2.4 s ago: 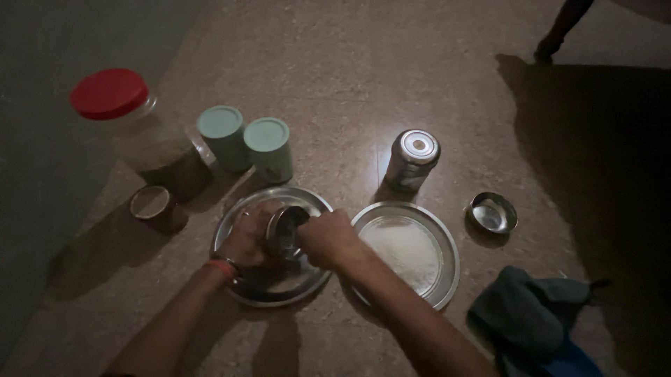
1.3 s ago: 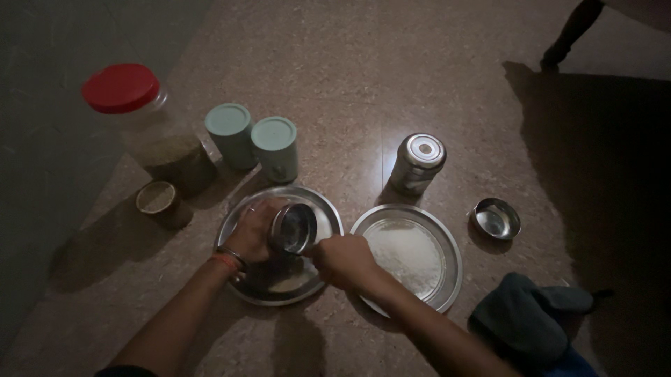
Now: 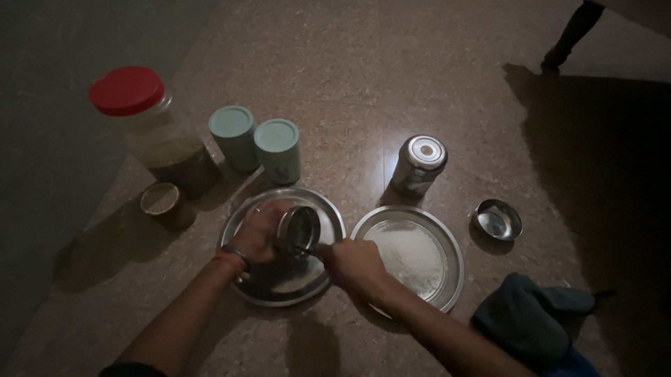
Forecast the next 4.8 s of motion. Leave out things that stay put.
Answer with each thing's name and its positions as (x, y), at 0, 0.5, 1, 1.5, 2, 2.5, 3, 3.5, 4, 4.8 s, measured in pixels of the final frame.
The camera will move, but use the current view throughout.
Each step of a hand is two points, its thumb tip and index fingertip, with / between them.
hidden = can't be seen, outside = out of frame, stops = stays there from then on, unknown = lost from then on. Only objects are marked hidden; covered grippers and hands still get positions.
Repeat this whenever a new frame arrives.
small knife: (312, 251) (319, 224) (317, 232) (315, 218) (317, 232) (318, 229) (320, 235) (316, 248) (323, 237) (320, 225)
right hand: (333, 263)/(316, 251) (335, 239)/(324, 221) (336, 244)/(317, 232) (334, 231)/(319, 211) (333, 245)/(319, 233) (340, 242)/(321, 228) (337, 246)/(324, 233) (334, 253)/(323, 248) (345, 256)/(326, 232) (339, 236)/(322, 222)

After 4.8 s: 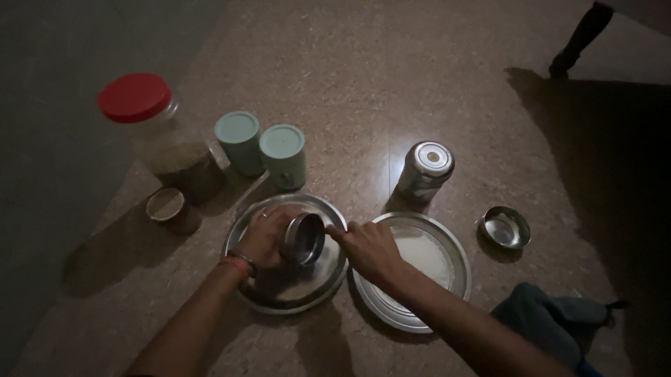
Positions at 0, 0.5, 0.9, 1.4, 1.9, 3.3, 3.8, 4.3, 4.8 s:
small knife: (326, 230) (329, 248) (336, 248) (328, 250) (325, 261) (324, 231) (302, 251) (318, 227) (305, 251)
left hand: (297, 253)/(304, 214) (298, 253)/(303, 213) (298, 255)/(304, 214) (290, 257)/(305, 214) (296, 247)/(305, 216) (289, 249)/(298, 208) (282, 246)/(296, 210) (282, 249)/(295, 211) (276, 246)/(292, 209)
right hand: (345, 242)/(328, 227) (345, 259)/(325, 241) (357, 257)/(335, 244) (349, 270)/(330, 246) (343, 267)/(329, 259) (342, 245)/(328, 223) (306, 258)/(294, 251) (332, 239)/(317, 220) (304, 260)/(294, 257)

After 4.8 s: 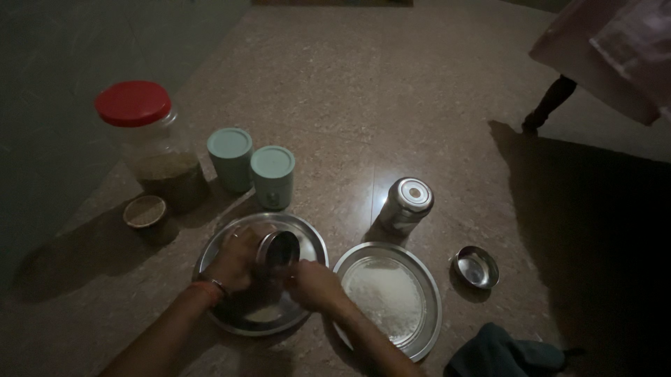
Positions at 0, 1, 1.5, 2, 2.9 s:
open steel canister: (266, 254) (266, 256) (267, 256) (266, 256) (262, 225)
small knife: (284, 273) (286, 277) (297, 246) (298, 263) (302, 266)
left hand: (254, 266)/(276, 230) (269, 273)/(276, 231) (269, 269)/(277, 230) (270, 274)/(278, 228) (287, 231)/(293, 214)
right hand: (282, 282)/(271, 278) (293, 278)/(286, 274) (312, 267)/(297, 239) (316, 273)/(292, 260) (305, 282)/(305, 275)

